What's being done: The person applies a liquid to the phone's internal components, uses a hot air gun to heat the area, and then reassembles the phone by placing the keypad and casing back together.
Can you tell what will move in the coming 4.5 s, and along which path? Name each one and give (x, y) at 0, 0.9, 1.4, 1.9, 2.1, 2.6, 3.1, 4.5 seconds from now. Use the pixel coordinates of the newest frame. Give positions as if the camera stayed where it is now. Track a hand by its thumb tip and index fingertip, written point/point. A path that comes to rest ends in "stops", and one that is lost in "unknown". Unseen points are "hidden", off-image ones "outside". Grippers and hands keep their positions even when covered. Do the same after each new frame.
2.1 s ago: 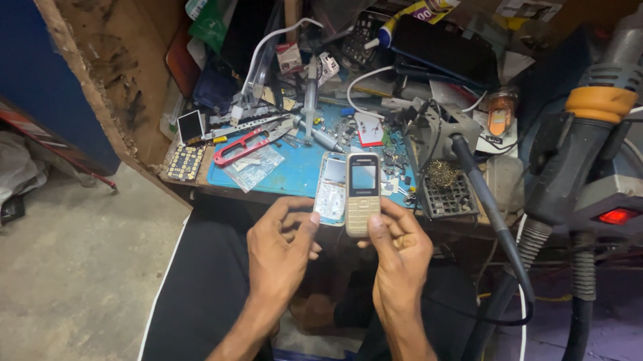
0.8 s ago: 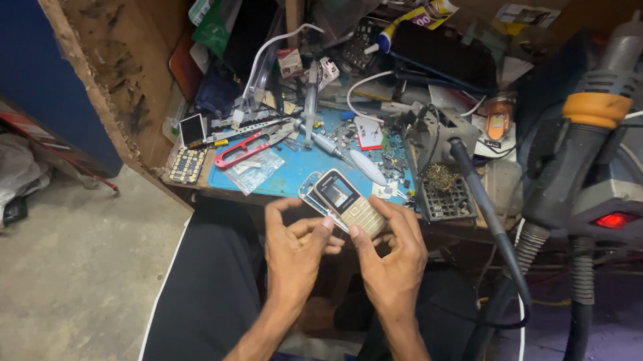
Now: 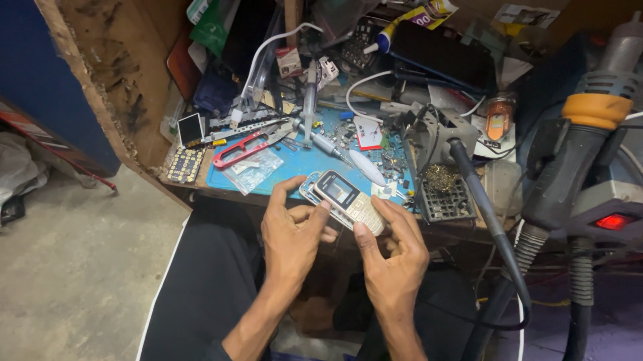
gold phone front casing with keypad: (350, 203) (343, 205) (340, 207) (339, 208) (338, 208) (335, 210) (341, 222) (335, 226)
white phone body with circuit board: (327, 207) (337, 207) (335, 207) hidden hidden hidden (344, 213) (335, 220)
left hand: (326, 205)/(305, 179) (322, 204)/(310, 183) (320, 201)/(306, 176) (316, 200)/(314, 180) (317, 201)/(312, 178) (316, 205)/(307, 180) (310, 201)/(320, 189) (326, 216)/(324, 216)
right hand: (358, 223)/(374, 198) (350, 228)/(365, 202) (348, 231)/(363, 202) (346, 233)/(362, 203) (346, 233)/(362, 202) (370, 227)/(373, 199) (368, 229)/(370, 215) (363, 238)/(358, 212)

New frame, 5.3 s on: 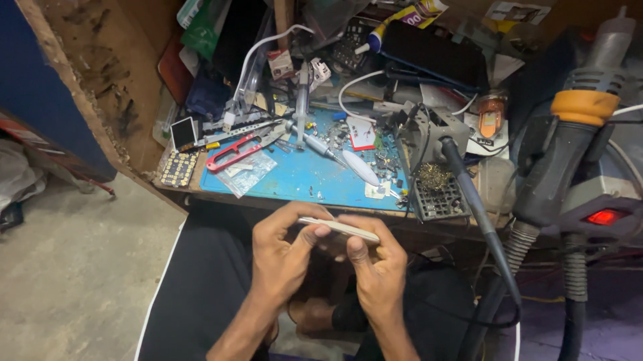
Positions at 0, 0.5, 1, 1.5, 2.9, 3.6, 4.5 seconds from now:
gold phone front casing with keypad: (339, 232) (343, 235) (318, 223) (334, 227) (345, 248) (348, 225) (345, 239)
white phone body with circuit board: (340, 227) (343, 230) (321, 211) (334, 216) (345, 243) (350, 215) (345, 233)
left hand: (328, 223)/(326, 217) (333, 225)/(329, 217) (301, 203)/(304, 199) (324, 214)/(322, 196) (352, 245)/(355, 237) (335, 225)/(338, 213) (337, 240)/(331, 229)
right hand: (354, 239)/(346, 223) (363, 238)/(353, 235) (346, 237)/(326, 224) (349, 238)/(326, 235) (332, 254)/(329, 249) (336, 248)/(329, 234) (368, 242)/(360, 228)

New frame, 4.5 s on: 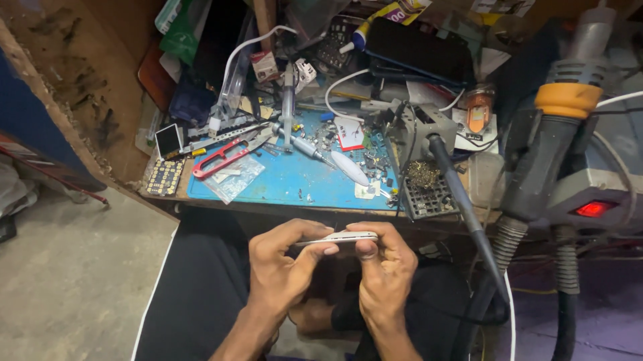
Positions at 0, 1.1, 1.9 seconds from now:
gold phone front casing with keypad: (338, 241) (314, 168) (309, 185)
white phone body with circuit board: (338, 235) (314, 164) (309, 179)
left hand: (329, 242)/(324, 231) (295, 166)/(295, 156) (298, 185)/(298, 170)
right hand: (360, 243)/(354, 229) (331, 170)/(334, 147) (321, 185)/(319, 169)

